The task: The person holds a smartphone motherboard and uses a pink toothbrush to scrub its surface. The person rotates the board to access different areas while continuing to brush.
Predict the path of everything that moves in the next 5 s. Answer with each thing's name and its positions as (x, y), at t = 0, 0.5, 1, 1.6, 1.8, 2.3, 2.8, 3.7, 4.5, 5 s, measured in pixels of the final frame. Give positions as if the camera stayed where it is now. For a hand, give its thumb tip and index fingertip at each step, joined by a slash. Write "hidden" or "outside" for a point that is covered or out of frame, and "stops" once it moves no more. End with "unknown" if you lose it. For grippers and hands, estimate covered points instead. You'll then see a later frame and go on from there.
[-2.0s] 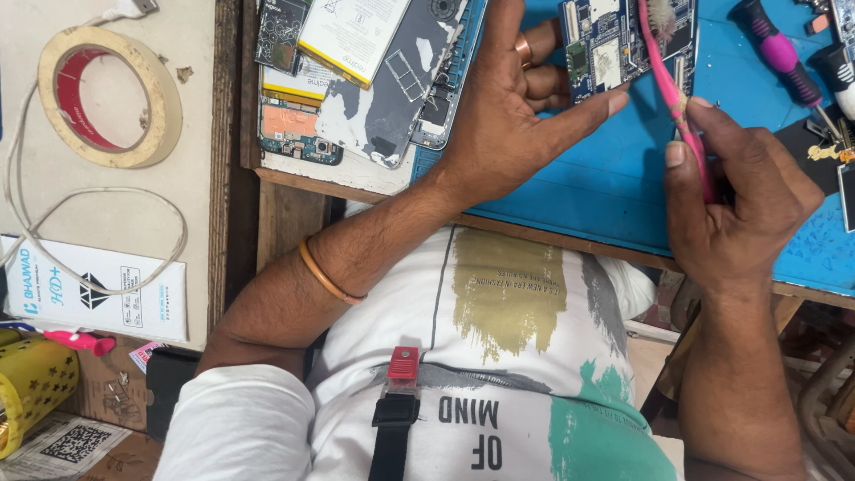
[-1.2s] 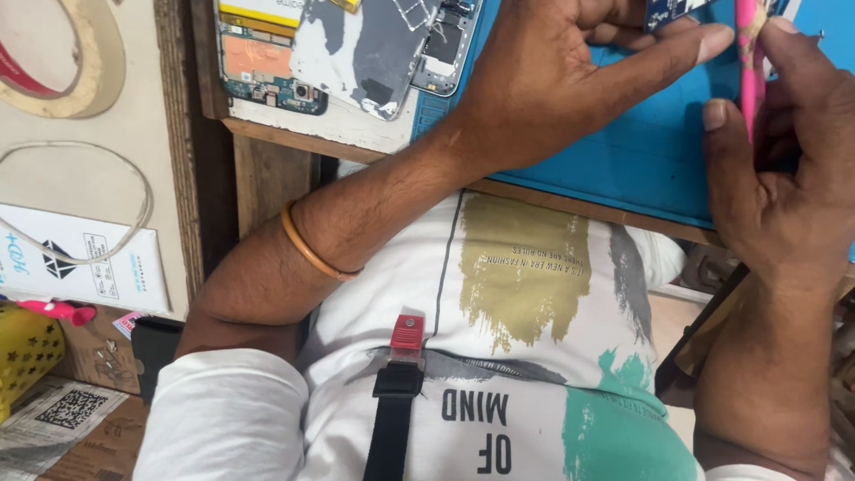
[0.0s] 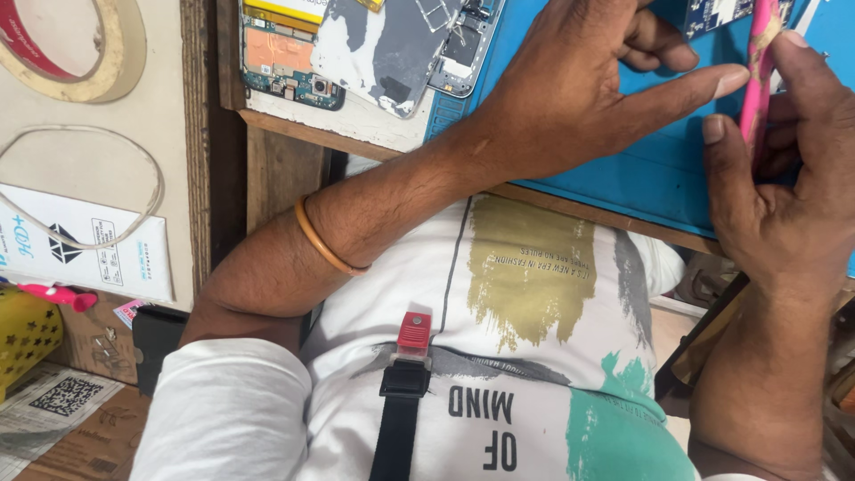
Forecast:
blue smartphone motherboard: (721, 13) (731, 1) outside outside outside outside outside (737, 6) outside outside
pink toothbrush: (760, 60) (769, 47) (769, 46) (765, 46) (763, 48) (765, 45) (765, 44) (761, 55) (766, 44) (779, 39)
left hand: (705, 98)/outside (717, 97)/outside (712, 95)/outside (725, 94)/outside (723, 94)/outside (727, 93)/outside (718, 99)/outside (726, 97)/outside (713, 95)/outside (708, 83)/outside
right hand: (722, 130)/(790, 60) (722, 130)/(792, 60) (722, 130)/(794, 56) (717, 132)/(794, 59) (712, 130)/(792, 56) (715, 129)/(790, 59) (716, 132)/(791, 59) (718, 136)/(791, 67) (712, 125)/(784, 49) (719, 121)/(789, 41)

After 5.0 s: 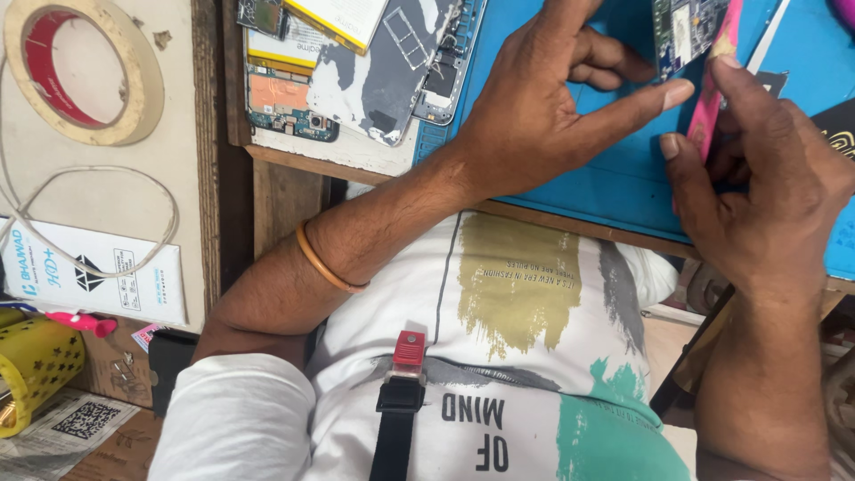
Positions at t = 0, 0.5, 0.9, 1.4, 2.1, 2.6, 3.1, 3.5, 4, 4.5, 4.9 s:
blue smartphone motherboard: (691, 29) outside outside outside outside (699, 40) (705, 50) (693, 49) (673, 33) (671, 20) (674, 20)
pink toothbrush: (717, 67) (707, 46) (718, 58) (794, 30) (808, 29) (785, 36) (797, 31) (769, 45) (752, 45) (753, 39) (759, 39)
left hand: (658, 108)/outside (619, 42)/outside (582, 40)/outside (583, 31)/outside (591, 47)/outside (641, 98)/outside (663, 143)/outside (631, 139)/outside (627, 129)/outside (623, 118)/outside (624, 122)/outside
right hand: (678, 140)/(724, 69) (677, 129)/(729, 53) (718, 127)/(750, 66) (798, 115)/(815, 77) (788, 109)/(828, 73) (748, 113)/(785, 80) (756, 116)/(793, 77) (742, 123)/(773, 82) (739, 112)/(786, 69) (742, 107)/(777, 71) (751, 108)/(784, 71)

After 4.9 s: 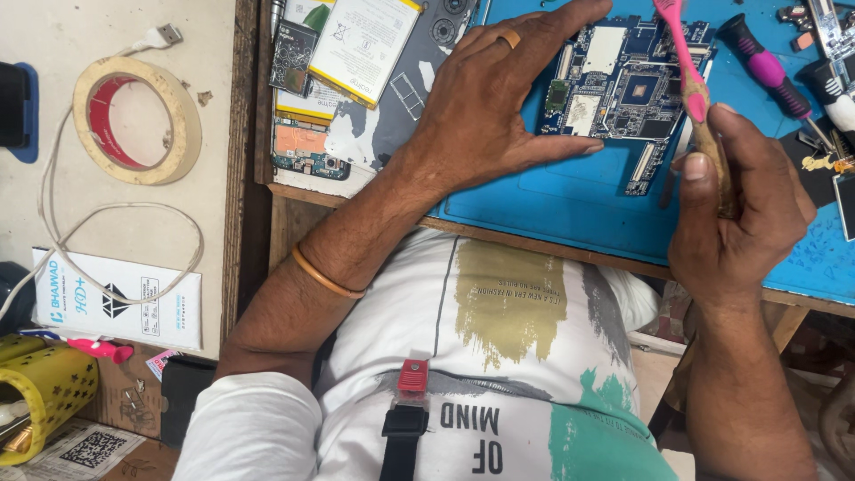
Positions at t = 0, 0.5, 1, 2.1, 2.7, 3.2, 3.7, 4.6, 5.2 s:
blue smartphone motherboard: (624, 83) (607, 77) (603, 85) (601, 90) (605, 90) (604, 89) (600, 102) stops
pink toothbrush: (695, 96) (677, 106) (683, 108) (680, 122) (668, 132) (662, 136) (664, 135) (664, 134) (677, 125)
left hand: (595, 161)/(593, 11) (586, 144)/(584, 4) (584, 148)/(582, 8) (538, 151)/(539, 47) (544, 151)/(542, 51) (543, 150)/(542, 49) (533, 151)/(541, 60) stops
right hand: (696, 149)/(718, 121) (691, 164)/(709, 130) (700, 157)/(713, 129) (701, 182)/(715, 149) (693, 181)/(707, 160) (684, 180)/(699, 155) (686, 182)/(701, 154) (682, 178)/(696, 155) (691, 175)/(710, 151)

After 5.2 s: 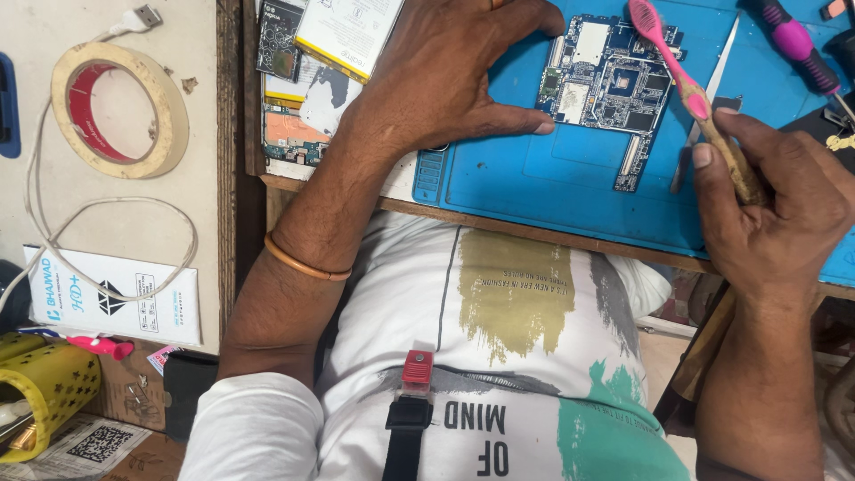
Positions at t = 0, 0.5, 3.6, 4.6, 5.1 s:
pink toothbrush: (693, 99) (677, 100) stops
right hand: (708, 153)/(729, 126) (693, 156)/(713, 125) (676, 165)/(702, 127) stops

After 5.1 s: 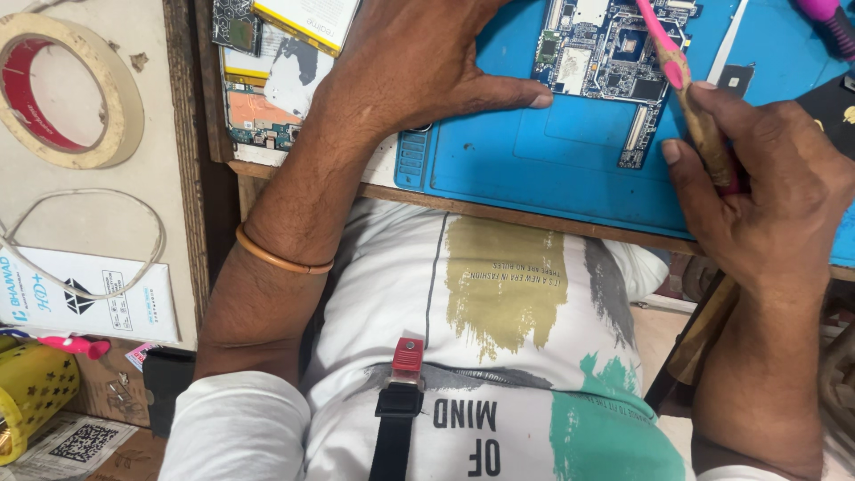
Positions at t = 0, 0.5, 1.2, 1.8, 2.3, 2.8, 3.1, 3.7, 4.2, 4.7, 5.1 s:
blue smartphone motherboard: hidden (613, 39) (608, 38) (605, 33) (605, 28) (604, 27) (606, 27) (606, 28) (601, 31) (594, 12) (591, 16)
pink toothbrush: (675, 71) (659, 80) (681, 66) (665, 96) (680, 83) (688, 77) (654, 102) (655, 97) (689, 81) (681, 88) (695, 81)
right hand: (675, 142)/(704, 97) (670, 143)/(691, 108) (685, 134)/(705, 90) (719, 151)/(703, 97) (726, 146)/(712, 90) (714, 125)/(719, 86) (679, 144)/(683, 114) (679, 144)/(685, 111) (708, 126)/(721, 92) (700, 132)/(715, 97) (711, 126)/(727, 89)

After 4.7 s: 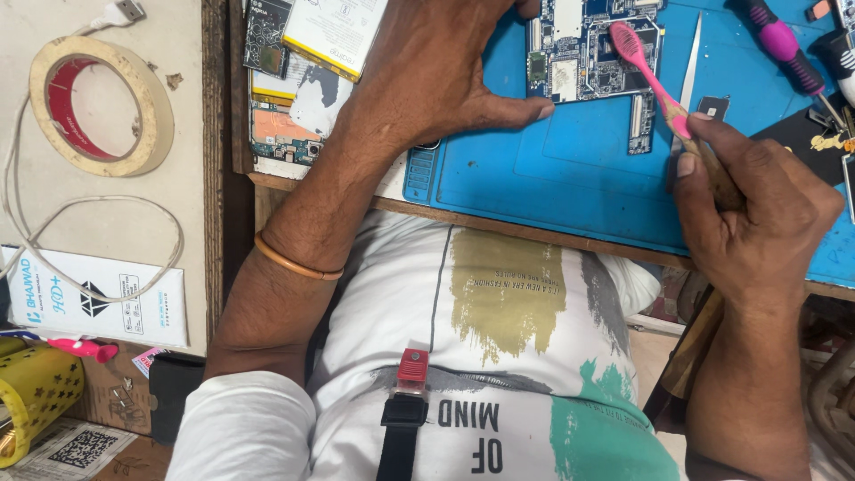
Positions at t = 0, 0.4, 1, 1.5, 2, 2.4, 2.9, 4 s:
blue smartphone motherboard: (593, 47) (590, 50) (584, 75) (587, 68) (586, 68) (588, 69) (590, 76) (596, 80)
pink toothbrush: (673, 115) (686, 109) (659, 122) (673, 116) (680, 111) (656, 122) (656, 123) (669, 118)
left hand: (533, 119)/(522, 18) (533, 136)/(513, 40) (528, 159)/(493, 85) (527, 147)/(497, 74) (529, 146)/(498, 75) (535, 144)/(497, 75) (529, 146)/(498, 77) (531, 146)/(507, 62)
right hand: (691, 155)/(704, 123) (702, 150)/(714, 117) (679, 161)/(688, 123) (694, 154)/(705, 122) (700, 152)/(710, 120) (676, 163)/(685, 125) (682, 165)/(688, 131) (683, 165)/(700, 132)

